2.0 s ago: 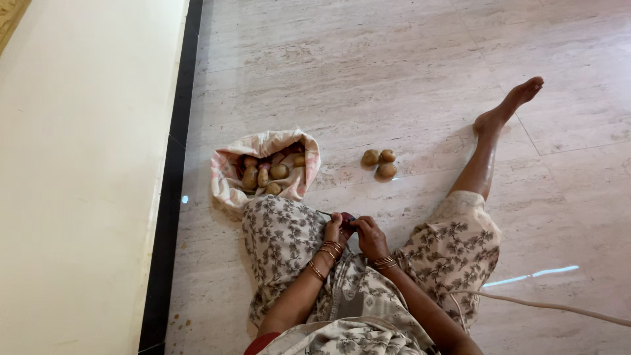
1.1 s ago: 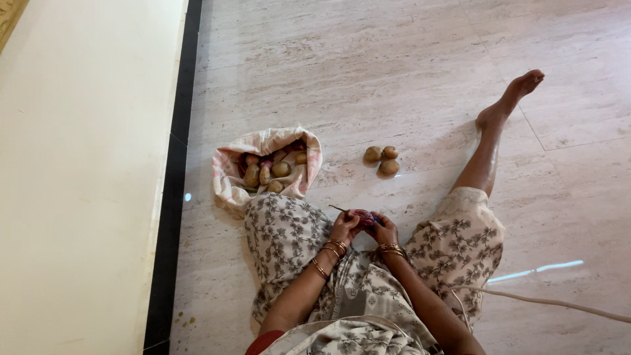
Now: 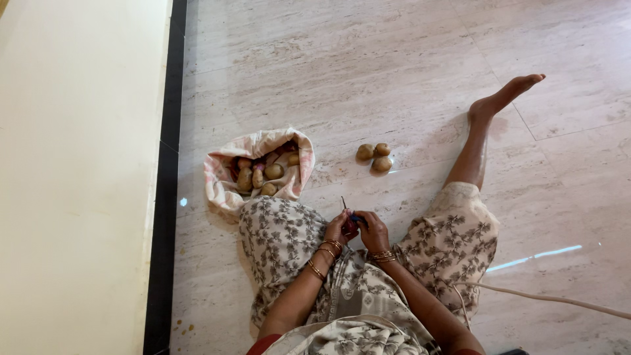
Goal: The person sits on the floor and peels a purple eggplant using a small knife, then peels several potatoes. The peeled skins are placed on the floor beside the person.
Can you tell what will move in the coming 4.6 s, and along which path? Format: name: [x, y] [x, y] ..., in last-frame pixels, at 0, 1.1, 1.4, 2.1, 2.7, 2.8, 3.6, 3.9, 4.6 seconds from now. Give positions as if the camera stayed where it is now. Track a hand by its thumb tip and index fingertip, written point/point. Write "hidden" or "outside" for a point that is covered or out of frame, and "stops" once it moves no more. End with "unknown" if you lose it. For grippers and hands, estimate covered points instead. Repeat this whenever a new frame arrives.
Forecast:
right hand: [360, 221]/[358, 213] [361, 219]/[355, 214] [358, 222]/[352, 215] [360, 218]/[354, 214] [359, 221]/[353, 215] [360, 218]/[354, 214] [351, 230]/[344, 222] [358, 218]/[354, 214] [358, 219]/[352, 214]

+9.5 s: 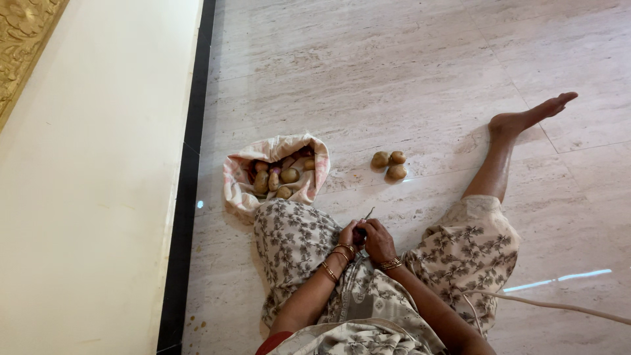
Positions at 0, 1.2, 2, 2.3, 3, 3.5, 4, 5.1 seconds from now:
left hand: [356, 214]/[366, 220] [358, 218]/[366, 227] [356, 215]/[366, 219] [349, 213]/[359, 213] [343, 213]/[354, 211] [345, 216]/[356, 216] [355, 216]/[364, 224] [353, 218]/[363, 226]

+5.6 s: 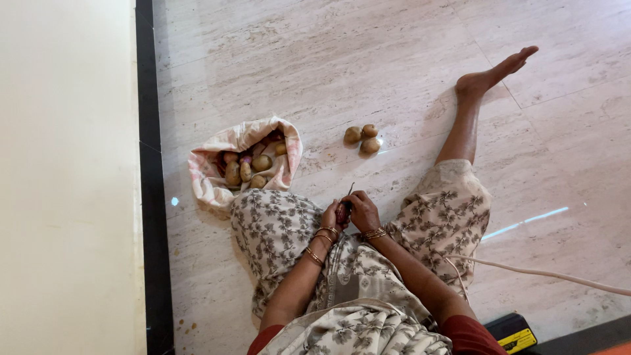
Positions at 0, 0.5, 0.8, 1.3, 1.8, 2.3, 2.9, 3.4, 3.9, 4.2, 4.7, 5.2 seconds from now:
small blue peeling knife: [348, 205] [338, 213] [334, 209] [337, 208] [352, 206] [356, 203] [341, 208] [343, 209] [344, 208] [345, 207] [343, 211] [344, 214]
left hand: [336, 196]/[346, 204] [330, 194]/[338, 194] [323, 193]/[335, 195] [325, 192]/[334, 196] [329, 195]/[336, 196] [336, 195]/[342, 201] [331, 194]/[338, 204] [334, 194]/[338, 207] [331, 195]/[339, 206] [333, 196]/[342, 206] stops
right hand: [351, 202]/[346, 198] [345, 212]/[338, 209] [342, 214]/[335, 213] [343, 214]/[337, 213] [355, 205]/[351, 201] [357, 202]/[351, 197] [348, 208]/[340, 204] [350, 208]/[340, 203] [348, 212]/[339, 208] [351, 205]/[343, 201] [349, 208]/[340, 204] [351, 212]/[341, 206]

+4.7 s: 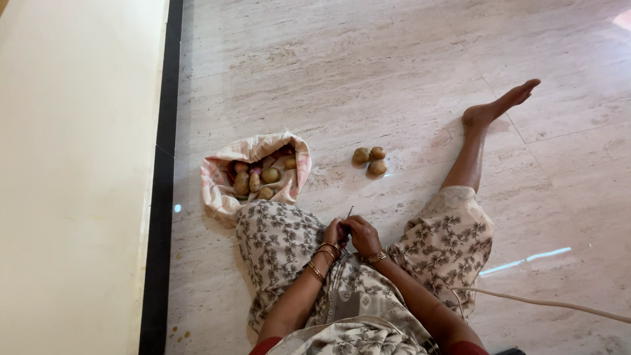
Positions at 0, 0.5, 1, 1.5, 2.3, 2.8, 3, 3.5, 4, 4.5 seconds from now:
right hand: [352, 226]/[344, 221] [354, 230]/[345, 223] [352, 230]/[344, 224] [356, 229]/[348, 223] [356, 227]/[348, 222] [355, 228]/[347, 222] [353, 229]/[345, 223] [352, 227]/[347, 221] [357, 225]/[352, 219] [347, 238]/[340, 233]

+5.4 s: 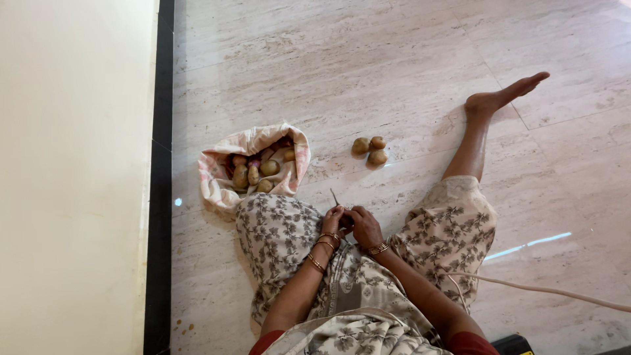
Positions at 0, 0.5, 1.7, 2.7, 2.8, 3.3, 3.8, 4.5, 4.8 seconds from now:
small purple eggplant: [344, 219] [339, 221] [346, 220] [346, 211] [347, 213] [341, 210] [323, 151] [320, 136] [320, 136]
small blue peeling knife: [348, 219] [341, 228] [348, 218] [345, 218] [345, 218] [343, 214] [346, 194] [346, 198] [345, 205]
left hand: [341, 205]/[344, 207] [333, 200]/[340, 210] [343, 203]/[350, 207] [339, 204]/[343, 203] [341, 207]/[345, 207] [337, 204]/[342, 205] [331, 149]/[318, 144] [304, 143]/[303, 139] [279, 134]/[279, 129]
right hand: [354, 220]/[348, 213] [349, 227]/[341, 221] [352, 218]/[347, 211] [354, 222]/[345, 214] [351, 213]/[343, 206] [351, 213]/[343, 205] [352, 193]/[347, 188] [351, 198]/[346, 193] [351, 203]/[345, 200]

